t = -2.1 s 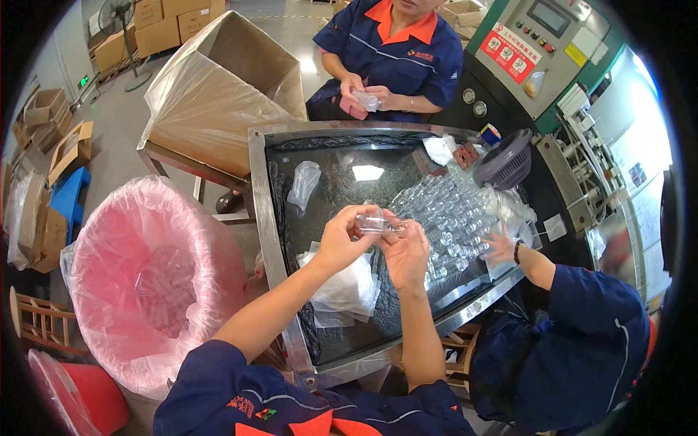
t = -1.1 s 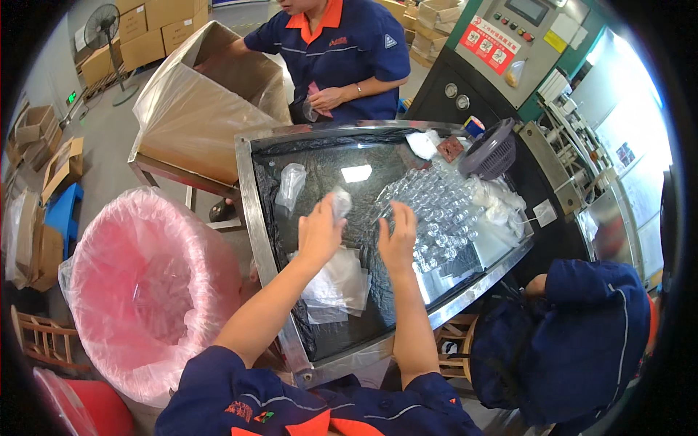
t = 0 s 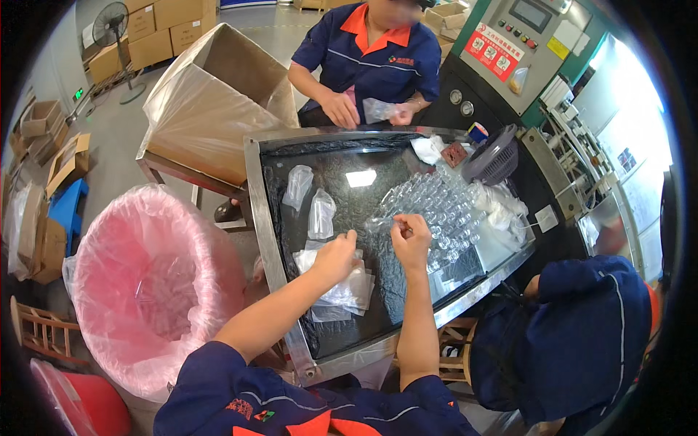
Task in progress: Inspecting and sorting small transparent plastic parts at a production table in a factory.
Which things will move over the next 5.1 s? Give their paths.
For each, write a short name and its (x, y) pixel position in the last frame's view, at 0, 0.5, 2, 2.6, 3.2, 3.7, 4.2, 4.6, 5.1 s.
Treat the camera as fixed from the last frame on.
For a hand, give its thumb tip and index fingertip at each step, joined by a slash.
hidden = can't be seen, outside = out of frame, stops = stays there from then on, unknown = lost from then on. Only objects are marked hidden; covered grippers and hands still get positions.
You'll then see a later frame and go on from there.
clear plastic bottle: (384, 226) (382, 212) (374, 221) (367, 226) (362, 216) (335, 204) (309, 179) (319, 186) (319, 186)
small translucent plastic bag: (347, 257) (349, 247) (355, 207) (361, 213) (362, 208) (337, 202) (312, 178) (321, 184) (321, 184)
clear plastic bottle: hidden hidden hidden hidden hidden hidden hidden (408, 219) (391, 209)
left hand: (355, 256)/(349, 243) (354, 246)/(353, 243) (353, 222)/(352, 216) (365, 230)/(366, 214) (359, 237)/(365, 216) (339, 223)/(333, 196) (314, 195)/(311, 172) (343, 253)/(334, 243) (345, 267)/(338, 258)
right hand: (395, 225)/(396, 218) (402, 221)/(408, 210) (405, 219)/(391, 210) (400, 222)/(392, 217) (372, 232)/(375, 219) (373, 229)/(378, 219) (383, 224)/(395, 211) (389, 229)/(394, 218) (413, 221)/(415, 213)

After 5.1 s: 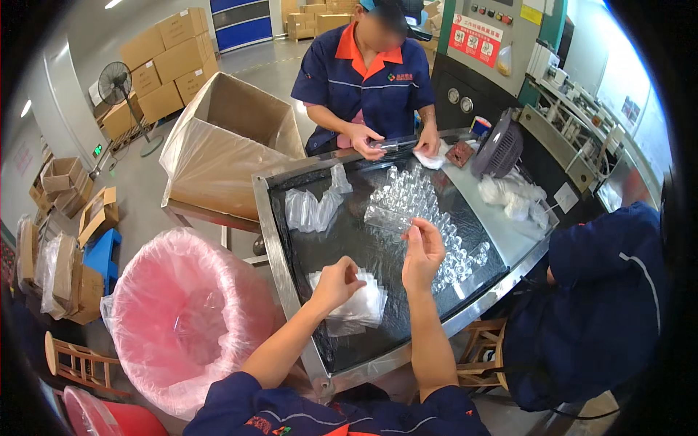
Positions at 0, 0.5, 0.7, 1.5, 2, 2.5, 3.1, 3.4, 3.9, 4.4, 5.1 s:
clear plastic bottle: (390, 221) (390, 220) (386, 224) (375, 229) (374, 231) (395, 228) (401, 239) (427, 275) (376, 309) (353, 326) (374, 341)
small translucent plastic bag: (354, 283) (354, 284) (352, 283) (355, 280) (356, 278) (353, 278) (345, 268) (354, 287) (352, 308) (346, 314) (360, 327)
left hand: (362, 284)/(354, 276) (353, 284)/(355, 281) (360, 289)/(357, 286) (356, 287)/(354, 280) (361, 289)/(355, 281) (356, 289)/(352, 282) (357, 290)/(353, 283) (361, 298)/(357, 295) (354, 307)/(349, 306) (348, 302)/(351, 295) (334, 304)/(340, 295)
right hand: (415, 229)/(416, 220) (419, 229)/(421, 220) (418, 231)/(418, 224) (406, 242)/(412, 226) (408, 245)/(414, 230) (430, 232)/(415, 233) (428, 238)/(418, 229) (438, 268)/(421, 258) (409, 313)/(412, 296) (404, 311)/(390, 308) (411, 317)/(399, 320)

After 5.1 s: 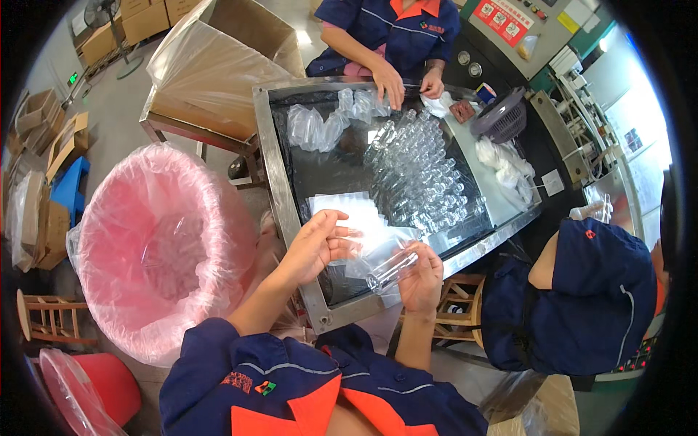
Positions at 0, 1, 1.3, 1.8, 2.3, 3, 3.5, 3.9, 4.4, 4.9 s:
clear plastic bottle: (392, 269) (393, 248) (375, 242) (395, 210) (343, 129) (341, 134) stops
small translucent plastic bag: (380, 253) (379, 245) (374, 237) (391, 209) (346, 129) stops
clear plastic bottle: hidden hidden hidden hidden hidden (452, 245) (451, 248) (457, 244) (461, 266) (454, 258)
small translucent plastic bag: hidden hidden hidden hidden hidden (368, 216) (370, 233) (366, 235) stops
left hand: (341, 228)/(347, 218) (372, 264)/(373, 236) (363, 254)/(369, 231) (377, 222)/(400, 191) (341, 145)/(343, 123) (353, 220)/(348, 210) (344, 237)/(348, 235) stops
right hand: (420, 250)/(408, 252) (423, 251)/(412, 246) (381, 259)/(388, 248) (403, 227)/(407, 215) (445, 231)/(457, 219) (444, 270)/(463, 257) (440, 277)/(460, 261) (440, 271)/(460, 258) (452, 269)/(443, 254) (445, 261)/(437, 246)

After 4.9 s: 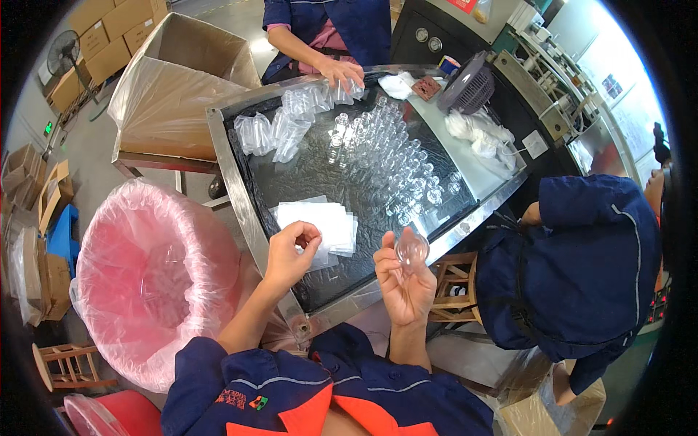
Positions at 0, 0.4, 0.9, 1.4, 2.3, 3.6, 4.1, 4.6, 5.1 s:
clear plastic bottle: (411, 250) (379, 240) (367, 244) (348, 238) (311, 139) (303, 144) stops
small translucent plastic bag: (318, 240) (317, 231) (336, 230) (345, 235) (314, 137) (305, 142) stops
clear plastic bottle: hidden hidden hidden hidden (437, 202) (364, 259) (375, 247) (417, 257) (388, 242)
small translucent plastic bag: hidden hidden hidden hidden hidden (317, 251) (321, 251) (321, 255) (307, 226)
left hand: (317, 239)/(316, 237) (311, 234)/(309, 231) (335, 246)/(330, 229) (339, 249)/(341, 222) (315, 154)/(309, 132) (310, 255)/(309, 253) (313, 257)/(313, 252) (312, 259)/(312, 255) (308, 248)/(304, 237)
right hand: (415, 249)/(405, 235) (416, 251)/(410, 247) (391, 263)/(396, 247) (379, 257)/(381, 241) (437, 206)/(440, 196) (401, 255)/(401, 241) (405, 261)/(412, 249) (415, 261)/(417, 241) (412, 261)/(408, 242)

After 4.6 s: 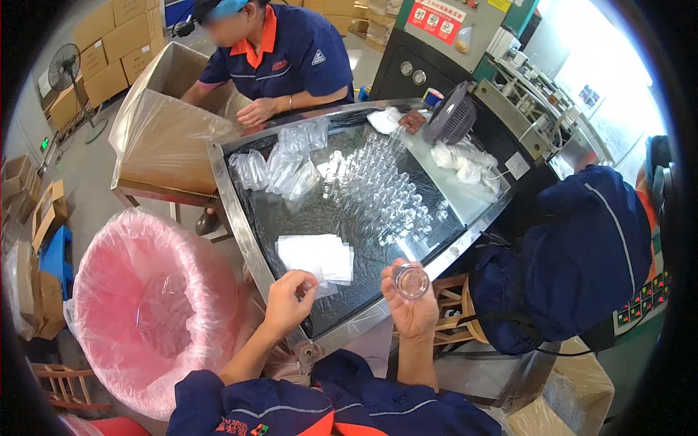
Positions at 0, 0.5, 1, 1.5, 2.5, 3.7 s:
clear plastic bottle: (411, 281) (384, 270) (367, 280) (353, 271) (316, 195) (316, 195)
small translucent plastic bag: (320, 286) (306, 258) (339, 252) (349, 264) (320, 192) (320, 192)
clear plastic bottle: hidden hidden hidden hidden (440, 209) (374, 270)
small translucent plastic bag: hidden hidden hidden hidden (322, 244) (325, 275)
left hand: (313, 288)/(313, 284) (310, 277)/(306, 267) (335, 289)/(337, 262) (345, 294)/(353, 252) (326, 243)/(318, 231) (320, 278)/(319, 274)
right hand: (410, 283)/(410, 266) (408, 284)/(403, 267) (394, 289)/(398, 278) (360, 285)/(362, 272) (433, 218)/(439, 210) (395, 287)/(410, 267)

